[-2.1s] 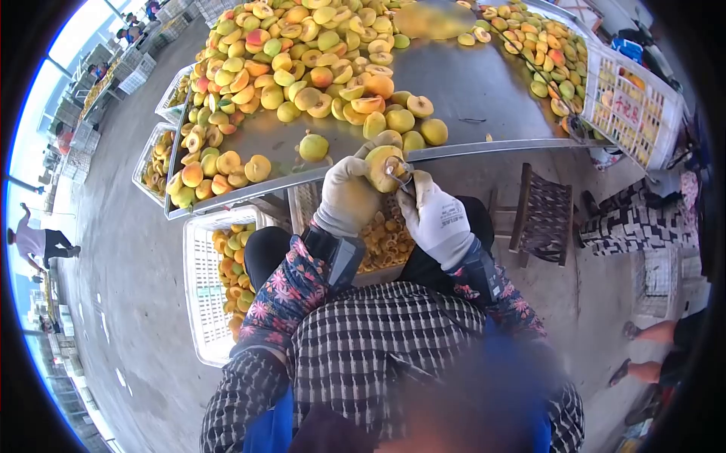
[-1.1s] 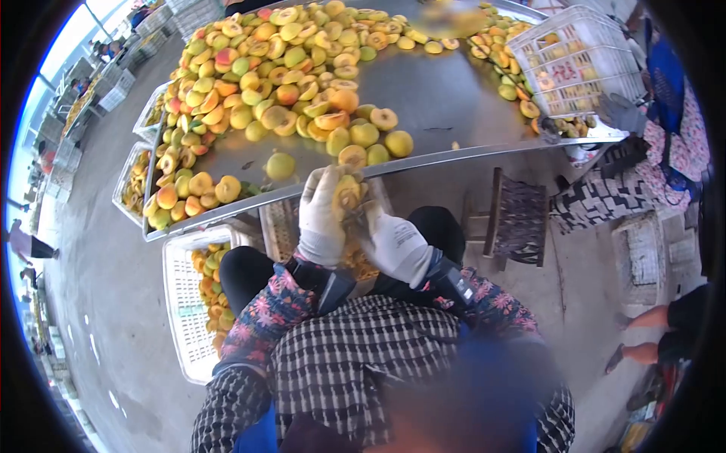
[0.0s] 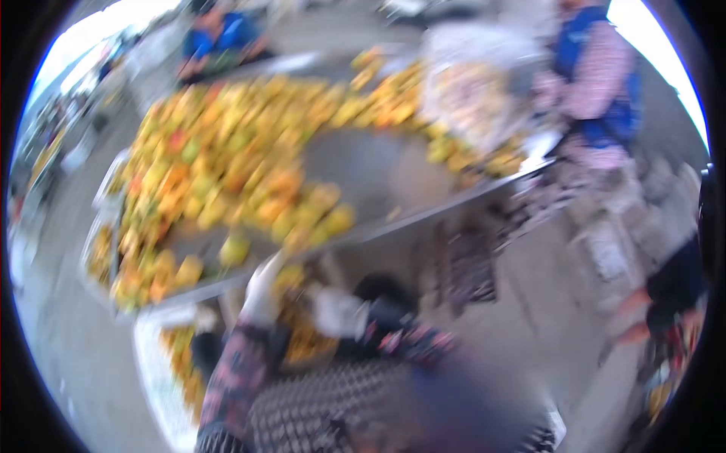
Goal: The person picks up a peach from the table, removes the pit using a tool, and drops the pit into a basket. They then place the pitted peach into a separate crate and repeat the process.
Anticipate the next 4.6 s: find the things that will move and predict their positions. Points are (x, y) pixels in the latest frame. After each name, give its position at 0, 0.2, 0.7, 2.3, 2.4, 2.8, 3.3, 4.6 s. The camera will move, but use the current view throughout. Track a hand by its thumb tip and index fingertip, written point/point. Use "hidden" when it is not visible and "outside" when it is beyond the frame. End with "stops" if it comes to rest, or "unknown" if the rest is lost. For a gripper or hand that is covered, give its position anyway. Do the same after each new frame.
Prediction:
metal pitting tool: (304, 294) (297, 290) (297, 290) (295, 302) (293, 305) (291, 300) (297, 322) (295, 329)
yellow peach half: (289, 279) (286, 278) (290, 275) (297, 282) (301, 281) (286, 280) (161, 307) (186, 273)
left hand: (281, 253)/(300, 254) (271, 250)/(288, 258) (279, 255)/(287, 262) (286, 260)/(297, 265) (289, 262)/(297, 265) (267, 254)/(281, 258) (145, 286)/(152, 278) (190, 267)/(186, 256)
right hand: (303, 308)/(297, 290) (299, 305)/(298, 292) (295, 302)/(296, 295) (292, 311)/(288, 311) (295, 308)/(294, 322) (291, 307)/(288, 313) (299, 331)/(298, 322) (300, 344)/(287, 323)

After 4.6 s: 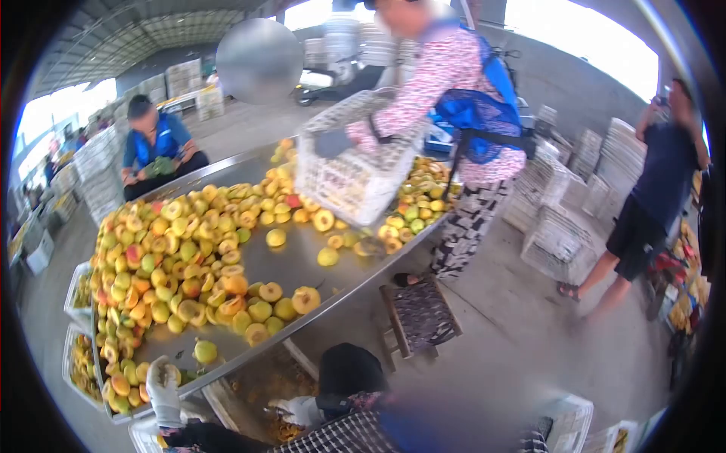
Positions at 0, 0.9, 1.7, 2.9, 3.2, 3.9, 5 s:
metal pitting tool: (277, 410) (272, 408) (228, 361) (250, 378) (250, 378) (250, 382) (253, 392)
green-yellow peach half: (205, 351) (192, 346) (216, 357) (235, 368) (233, 369) (239, 371) (243, 375)
left hand: (171, 370)/(165, 361) (184, 334)/(188, 327) (192, 348)/(205, 335) (210, 346)/(235, 352) (208, 351)/(232, 356) (221, 351)/(236, 358) (220, 355)/(238, 359)
right hand: (286, 421)/(268, 406) (282, 417)/(272, 401) (235, 377)/(237, 363) (257, 389)/(250, 374) (256, 388)/(250, 374) (254, 393)/(245, 383) (255, 386)/(256, 401)

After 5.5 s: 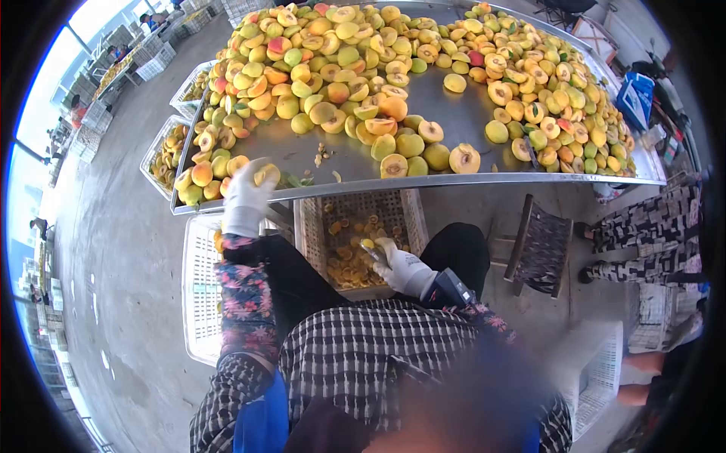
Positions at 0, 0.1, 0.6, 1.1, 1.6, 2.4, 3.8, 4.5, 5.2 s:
metal pitting tool: (373, 253) (374, 251) (377, 249) (377, 186) (371, 211) (374, 215) (411, 215) (401, 202) (391, 190)
yellow peach half: (394, 166) (394, 166) (388, 158) (362, 172) (365, 188) (368, 201) hidden hidden hidden
yellow peach half: (382, 147) (382, 147) (382, 147) (382, 147) (382, 147) (382, 147) (382, 147) (393, 163) (352, 186)
left hand: (278, 172)/(271, 161) (334, 168)/(329, 158) (395, 153)/(385, 144) (333, 147)/(361, 146) (345, 161)/(367, 167) (359, 164)/(381, 185) (273, 179)/(263, 180) (384, 161)/(367, 149) (337, 159)/(366, 163)
right hand: (379, 265)/(379, 245) (379, 262)/(380, 243) (382, 266)/(379, 234) (374, 201)/(385, 186) (370, 222)/(379, 203) (374, 228)/(369, 240) (407, 236)/(401, 229) (638, 351)/(634, 346) (391, 213)/(393, 201)

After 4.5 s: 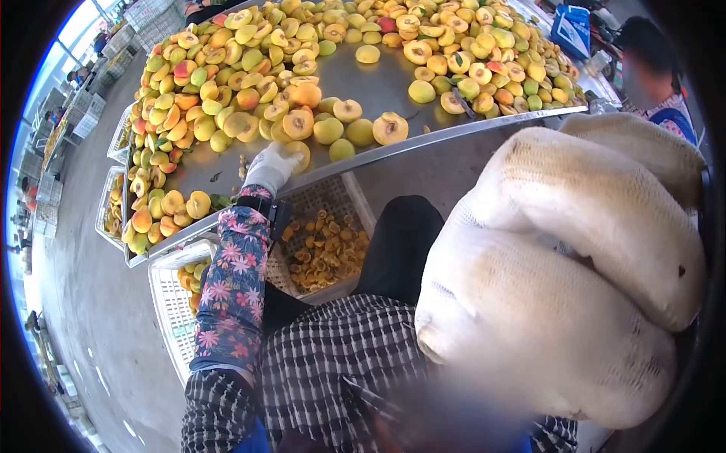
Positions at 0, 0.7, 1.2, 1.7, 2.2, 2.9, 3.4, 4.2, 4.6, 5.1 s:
metal pitting tool: (314, 196) (301, 186) (287, 204) (292, 220) (288, 214) (289, 223) (302, 226) (303, 224) (305, 199) (303, 189)
yellow peach half: (295, 156) (244, 195) (232, 207) (235, 221) (244, 219) (255, 228) (296, 216) (272, 207) (271, 157) (275, 128)
left hand: (301, 155)/(283, 147) (242, 169)/(272, 165) (245, 181)/(260, 165) (248, 192)/(259, 184) (252, 188)/(263, 184) (264, 181)/(284, 191) (290, 208)/(285, 186) (292, 206)/(285, 189) (293, 173)/(286, 155) (290, 160)/(288, 143)
right hand: (639, 335)/(632, 340) (306, 210)/(307, 197) (283, 221)/(296, 208) (289, 232)/(294, 215) (290, 231)/(293, 221) (290, 241)/(285, 227) (295, 235)/(293, 242) (300, 230)/(292, 233) (301, 208)/(298, 211) (297, 197)/(297, 201)

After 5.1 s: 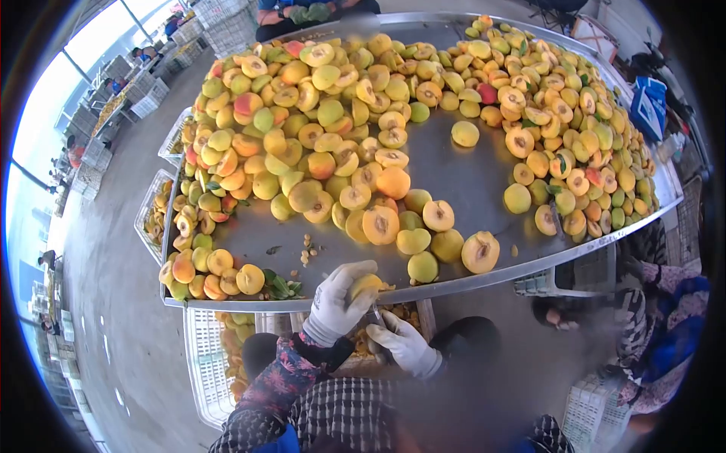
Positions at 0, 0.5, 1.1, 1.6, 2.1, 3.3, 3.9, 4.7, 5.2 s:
metal pitting tool: (377, 317) (378, 319) (376, 318) (376, 319) (377, 319) (368, 321) (362, 327) (355, 345) (357, 351)
yellow peach half: (365, 289) (362, 289) (360, 294) (365, 293) (359, 293) (359, 300) (360, 312) (363, 336) (320, 333)
left hand: (369, 290)/(370, 268) (369, 292)/(367, 268) (367, 296)/(367, 274) (369, 295)/(369, 274) (366, 294)/(367, 272) (358, 289)/(366, 288) (353, 297)/(365, 302) (345, 304)/(370, 315) (322, 320)/(326, 297)
right hand: (369, 328)/(367, 327) (369, 327)/(366, 328) (365, 333)/(363, 323) (369, 327)/(367, 326) (370, 326)/(364, 323) (358, 342)/(354, 330) (357, 344)/(352, 333) (348, 360)/(340, 354) (368, 376)/(365, 361)

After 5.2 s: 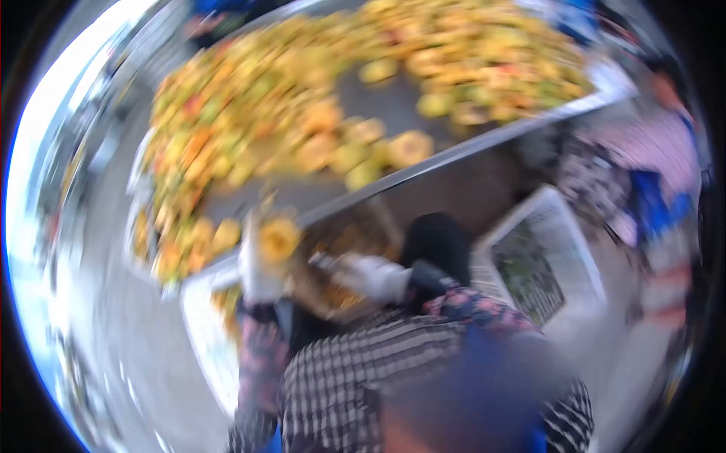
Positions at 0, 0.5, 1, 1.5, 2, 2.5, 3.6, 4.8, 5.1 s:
metal pitting tool: (323, 263) (332, 276) (329, 280) (336, 274) (293, 227) (312, 235) (314, 251) (326, 260) (316, 256)
yellow peach half: (278, 239) (192, 277) hidden hidden hidden hidden hidden hidden hidden
orange peach half: (318, 152) (318, 152) (318, 152) (293, 175) (272, 222) (290, 232) (299, 240) (300, 242) (308, 238)
left hand: (275, 223)/(277, 207) (181, 266)/(176, 260) (304, 157)/(285, 141) (286, 169)/(278, 157) (233, 213)/(259, 200) (263, 213)/(286, 202) (268, 214)/(290, 219) (265, 223)/(297, 220) (274, 222)/(301, 217)
right hand: (339, 284)/(335, 273) (343, 288)/(347, 279) (340, 292)/(343, 284) (344, 285)/(343, 275) (305, 242)/(307, 227) (324, 247)/(321, 225) (319, 269)/(320, 272) (335, 278)/(336, 278) (328, 275)/(330, 269)

